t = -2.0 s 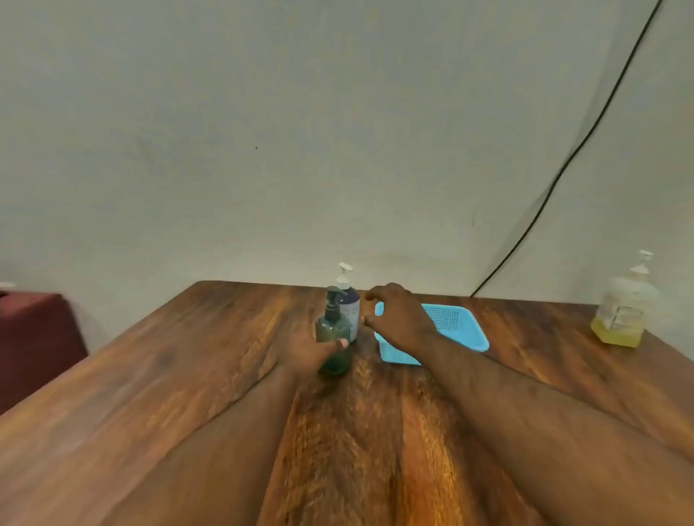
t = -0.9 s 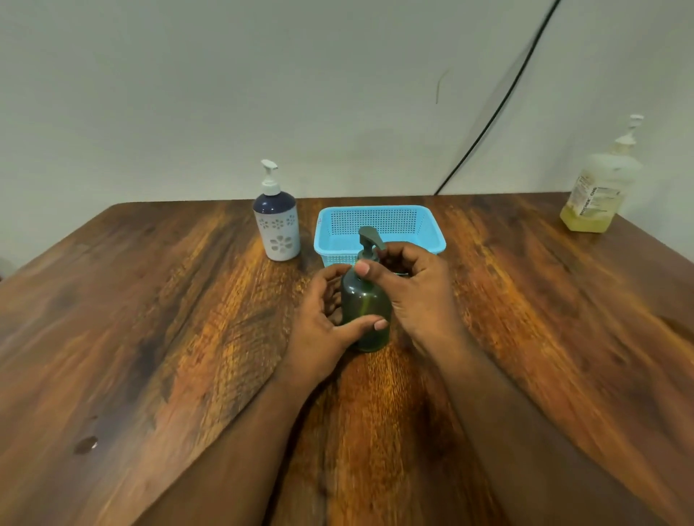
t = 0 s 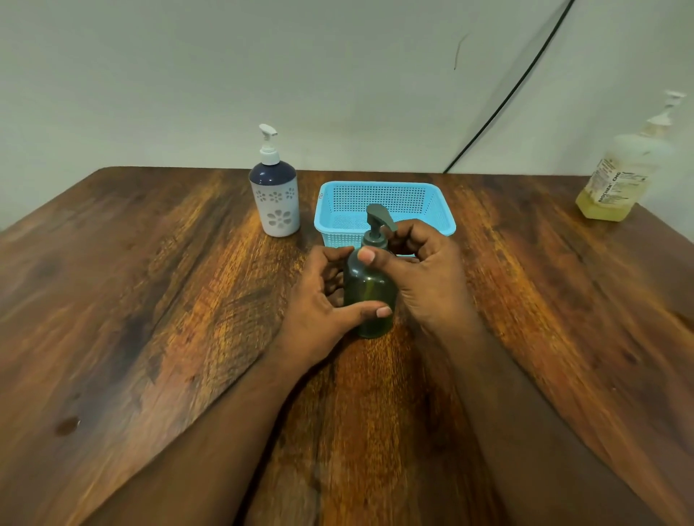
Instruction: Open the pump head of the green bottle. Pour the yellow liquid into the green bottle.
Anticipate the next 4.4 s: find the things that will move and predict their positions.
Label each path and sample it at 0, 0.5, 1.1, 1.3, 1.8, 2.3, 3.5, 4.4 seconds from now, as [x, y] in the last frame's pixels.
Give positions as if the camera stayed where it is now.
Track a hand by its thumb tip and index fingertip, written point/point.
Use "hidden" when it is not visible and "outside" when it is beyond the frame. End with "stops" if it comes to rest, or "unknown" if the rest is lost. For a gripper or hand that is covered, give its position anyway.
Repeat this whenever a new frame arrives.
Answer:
dark green pump head with yellow tube: [375, 236] [372, 240] [373, 239] [373, 239] [373, 236] [401, 167] [405, 342] [396, 333]
left hand: [384, 311]/[350, 255] [379, 315]/[350, 259] [378, 314]/[351, 257] [382, 315]/[351, 257] [375, 315]/[351, 258] [381, 316]/[355, 258] [379, 321]/[336, 242] [519, 198]/[538, 150]
right hand: [361, 251]/[374, 233] [384, 244]/[392, 206] [387, 242]/[379, 226] [393, 235]/[378, 225] [360, 248]/[368, 214] [391, 170]/[400, 142] [414, 339]/[387, 326] [523, 276]/[499, 244]

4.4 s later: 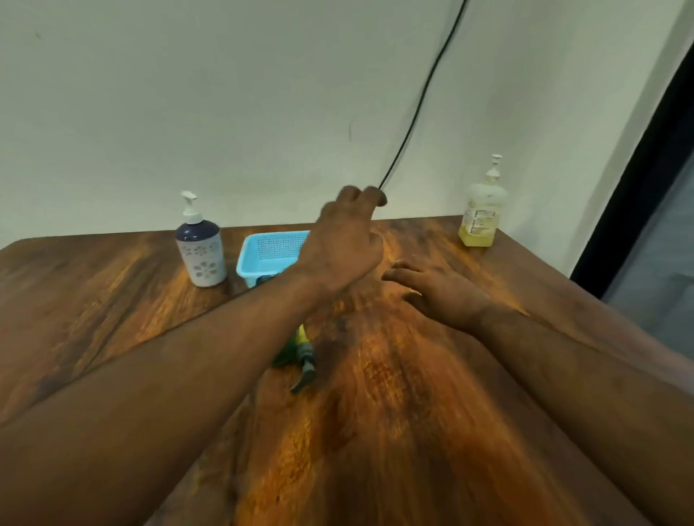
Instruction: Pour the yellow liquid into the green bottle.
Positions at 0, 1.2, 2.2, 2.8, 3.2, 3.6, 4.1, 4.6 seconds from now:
large translucent bottle of yellow liquid: [483, 215] [484, 212] [417, 320] [393, 308] stops
white pump head with long clear tube: [492, 175] [491, 175] [430, 262] [397, 251] [391, 252] stops
left hand: [375, 233]/[383, 200] [429, 277]/[415, 260] [427, 360]/[393, 290] [401, 341]/[373, 281] [394, 340]/[367, 279] stops
right hand: [400, 292]/[380, 269] [467, 209]/[499, 200] [416, 293]/[437, 260] [395, 252]/[399, 238] [408, 246]/[400, 229] [410, 246]/[405, 234] [393, 249]/[394, 238] [403, 252]/[394, 220]

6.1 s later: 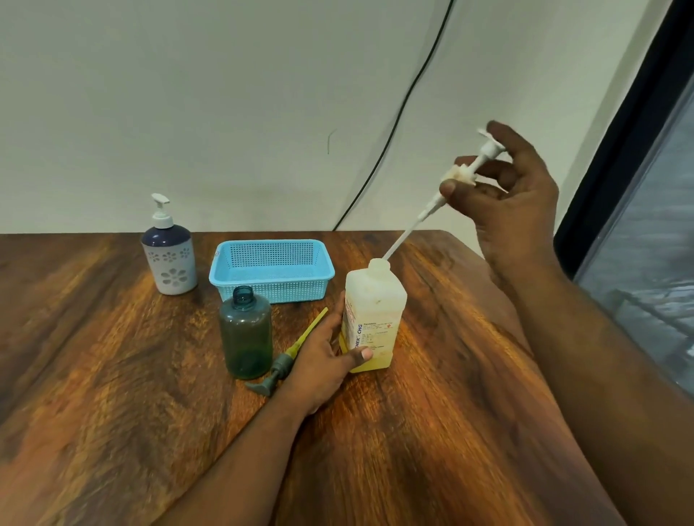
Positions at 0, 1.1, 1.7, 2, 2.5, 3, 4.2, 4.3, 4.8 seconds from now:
large translucent bottle of yellow liquid: [372, 319] [372, 319] [355, 319] [321, 315] [304, 299] [303, 288] [309, 285] stops
white pump head with long clear tube: [459, 179] [449, 337] [449, 344] stops
left hand: [369, 354]/[344, 290] [371, 356]/[345, 293] [212, 325]/[205, 301] [260, 348]/[230, 286] [249, 347]/[229, 292] [250, 345]/[224, 284] stops
right hand: [440, 192]/[480, 136] [416, 332]/[450, 301] [341, 328]/[359, 275] [303, 330]/[317, 253] [300, 314]/[293, 239] [297, 306]/[277, 236] [298, 299]/[266, 234] stops

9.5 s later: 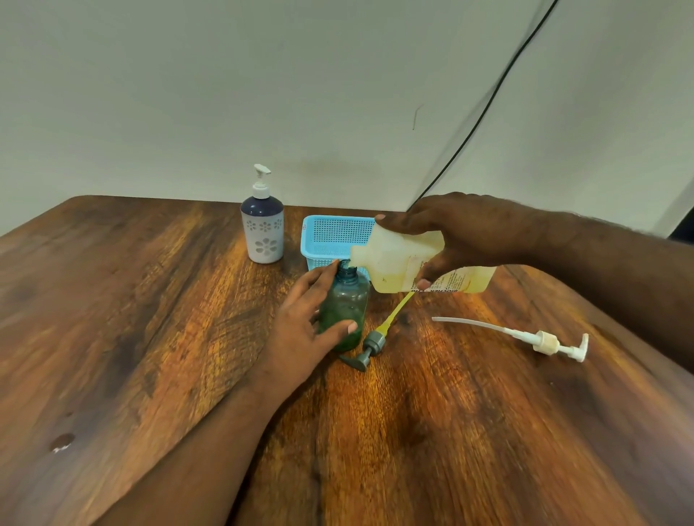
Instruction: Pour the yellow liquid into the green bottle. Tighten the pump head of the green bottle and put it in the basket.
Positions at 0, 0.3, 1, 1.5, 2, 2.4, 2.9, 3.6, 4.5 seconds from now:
green translucent bottle: [345, 307] [344, 307] [346, 308] [343, 308] [345, 307] [345, 306] [343, 307] [323, 301] [325, 302]
dark green pump head with yellow tube: [374, 342] [374, 342] [374, 342] [374, 342] [374, 342] [374, 342] [374, 342] [362, 326] [350, 230]
large translucent bottle of yellow liquid: [421, 260] [420, 260] [421, 260] [417, 276] [418, 292] [426, 293] [428, 286] stops
left hand: [353, 323]/[333, 260] [353, 323]/[333, 260] [352, 322]/[332, 259] [350, 322]/[332, 259] [352, 325]/[333, 260] [352, 324]/[332, 259] [351, 322]/[320, 257] [330, 317]/[302, 252] [332, 318]/[307, 254]
right hand: [411, 277]/[375, 209] [412, 278]/[374, 209] [412, 278]/[374, 211] [410, 291]/[395, 219] [415, 311]/[420, 263] [425, 325]/[435, 267] [422, 366]/[425, 358] [369, 340]/[357, 319] [354, 219]/[352, 212]

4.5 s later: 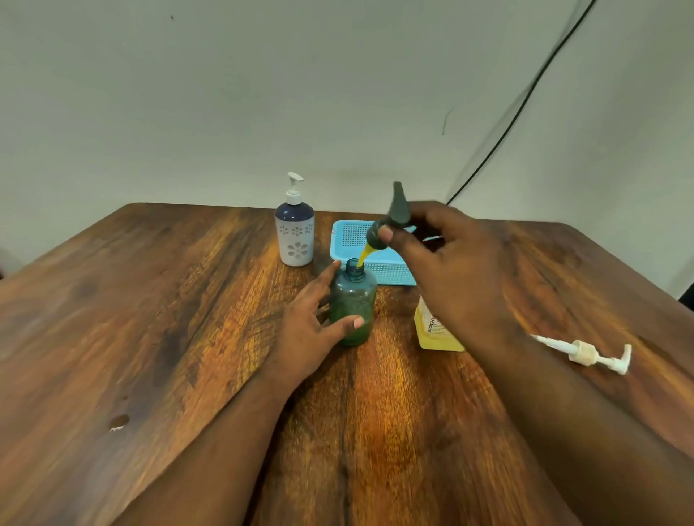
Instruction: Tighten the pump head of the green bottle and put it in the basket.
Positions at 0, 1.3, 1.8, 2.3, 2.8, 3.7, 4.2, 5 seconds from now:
green translucent bottle: [354, 304] [350, 305] [351, 304] [352, 307] [351, 307] [345, 310] [400, 192] [411, 234]
dark green pump head with yellow tube: [380, 234] [355, 263] [355, 261] [359, 260] [354, 262] [348, 261] [405, 136] [419, 201]
left hand: [360, 320]/[337, 257] [358, 318]/[337, 256] [359, 320]/[336, 259] [361, 320]/[341, 260] [362, 326]/[343, 270] [362, 329]/[335, 268] [357, 354]/[363, 291] [354, 352]/[368, 280]
right hand: [384, 224]/[381, 217] [356, 274]/[367, 260] [357, 264]/[371, 225] [338, 265]/[349, 241] [335, 271]/[347, 253] [329, 266]/[340, 254] [387, 156]/[400, 149] [405, 216]/[410, 201]

